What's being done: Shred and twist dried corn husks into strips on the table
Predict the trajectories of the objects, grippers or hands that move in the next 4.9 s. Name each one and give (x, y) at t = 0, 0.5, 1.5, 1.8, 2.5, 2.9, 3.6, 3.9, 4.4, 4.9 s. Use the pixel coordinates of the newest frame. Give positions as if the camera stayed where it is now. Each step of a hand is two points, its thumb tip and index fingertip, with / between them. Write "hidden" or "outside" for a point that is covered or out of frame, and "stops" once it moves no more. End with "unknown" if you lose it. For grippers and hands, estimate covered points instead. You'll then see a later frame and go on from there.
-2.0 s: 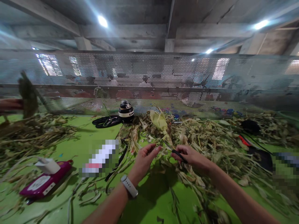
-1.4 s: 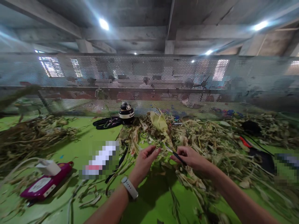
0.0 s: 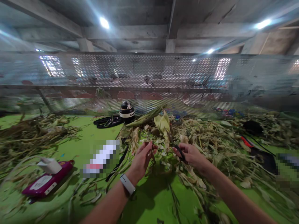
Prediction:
black-handled scissors: (178, 149) (181, 139) (188, 134) (174, 153) (170, 152) (171, 151) (170, 152) (174, 149) (179, 154) (172, 158)
thin corn husk strip: (154, 150) (154, 148) (151, 142) (148, 140) (151, 142) (152, 141) (152, 142) (151, 142) (154, 145) (152, 151)
right hand: (171, 151)/(179, 155) (178, 141)/(177, 145) (183, 139)/(185, 142) (169, 155)/(172, 160) (166, 153)/(170, 159) (167, 151)/(171, 159) (164, 153)/(172, 159) (168, 150)/(175, 155) (182, 155)/(184, 163) (172, 163)/(176, 166)

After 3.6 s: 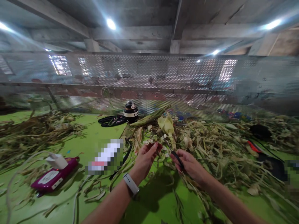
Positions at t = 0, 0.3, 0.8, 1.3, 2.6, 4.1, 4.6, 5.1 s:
black-handled scissors: (174, 154) (179, 151) (183, 156) (177, 160) (182, 154) (175, 172) (176, 173) (174, 180)
thin corn husk strip: (156, 143) (155, 143) (158, 146) (156, 152) (160, 147) (163, 153) (164, 154) (168, 155)
left hand: (158, 144)/(157, 144) (157, 143)/(156, 143) (154, 146)/(155, 147) (155, 150)/(154, 149) (158, 146)/(157, 141) (163, 150)/(160, 145) (166, 151)/(163, 144) (168, 154)/(166, 151)
right hand: (169, 155)/(176, 161) (173, 151)/(179, 157) (187, 158)/(188, 166) (176, 165)/(180, 168) (177, 157)/(183, 157) (180, 186)/(177, 176) (179, 180)/(180, 178) (174, 158)/(177, 154)

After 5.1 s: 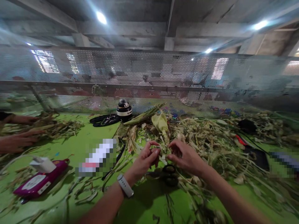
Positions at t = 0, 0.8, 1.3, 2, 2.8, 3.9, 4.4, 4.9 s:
thin corn husk strip: (161, 152) (166, 150) (167, 148) (168, 148) (163, 144) hidden hidden hidden
left hand: (161, 150)/(159, 148) (162, 152)/(163, 151) (164, 155)/(164, 159) (160, 149)/(162, 145) (158, 146)/(156, 139) (179, 107)/(174, 102) unknown
right hand: (167, 155)/(170, 151) (170, 151)/(168, 150) (171, 145)/(172, 145) (175, 142)/(177, 146) (170, 146)/(169, 148) (188, 134)/(186, 138) (180, 139)/(178, 140) (158, 122)/(164, 119)

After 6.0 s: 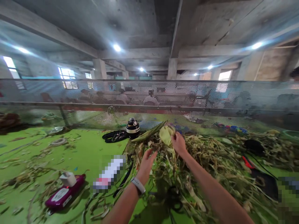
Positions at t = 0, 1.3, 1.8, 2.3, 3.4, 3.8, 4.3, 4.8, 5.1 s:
yellow-green corn husk bundle: (167, 136) (163, 145) (157, 140) (173, 123) hidden hidden hidden hidden hidden
broad pale corn husk leaf: hidden hidden (185, 143) (191, 163) (168, 168) (168, 169) (173, 189) (172, 202) (172, 210)
left hand: (158, 152)/(155, 149) (166, 148)/(167, 145) (157, 142)/(156, 138) (175, 124)/(169, 122) (166, 169)/(164, 176) (166, 170)/(166, 169) (173, 183)/(165, 192) (163, 170)/(164, 176) (168, 176)/(163, 176)

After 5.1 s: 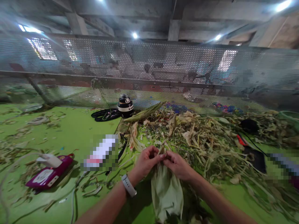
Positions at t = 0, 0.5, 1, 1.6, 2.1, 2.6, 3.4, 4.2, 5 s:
broad pale corn husk leaf: (167, 188) (167, 185) (170, 185) (167, 162) (165, 160) (164, 163) (166, 166) stops
left hand: (165, 157)/(159, 156) (157, 151)/(157, 158) (158, 148)/(157, 142) (166, 164)/(164, 162) (163, 161)/(162, 163) (164, 166)/(163, 165) (166, 169)/(164, 171) (161, 168)/(160, 172) (159, 167)/(161, 171)
right hand: (161, 161)/(163, 163) (161, 160)/(164, 164) (161, 160)/(160, 162) (165, 159)/(165, 156) (164, 159)/(164, 159) (166, 166)/(164, 166) (166, 168)/(163, 167) (165, 167)/(166, 170) (167, 167)/(168, 171)

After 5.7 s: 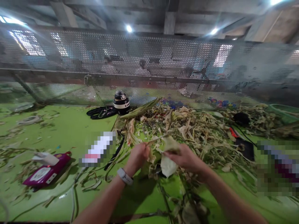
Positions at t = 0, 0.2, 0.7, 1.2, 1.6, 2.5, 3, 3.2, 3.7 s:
broad pale corn husk leaf: (169, 157) (249, 166) (176, 140) (178, 142) stops
narrow pale corn husk piece: (150, 151) (145, 146) (150, 144) (120, 125) (153, 145) (162, 152) (162, 159) stops
left hand: (148, 148)/(148, 152) (143, 143)/(142, 148) (159, 146)/(157, 145) (126, 126)/(126, 124) (158, 145)/(155, 144) (163, 156)/(161, 159) (163, 160)/(159, 165) (162, 159)/(162, 164) (160, 160)/(157, 166)
right hand: (167, 155)/(168, 159) (250, 151)/(245, 156) (176, 136)/(178, 130) (164, 155)/(167, 163) (168, 147)/(168, 151) (160, 154)/(160, 159) (162, 161)/(167, 167) (162, 160)/(165, 166) (162, 161)/(171, 165)

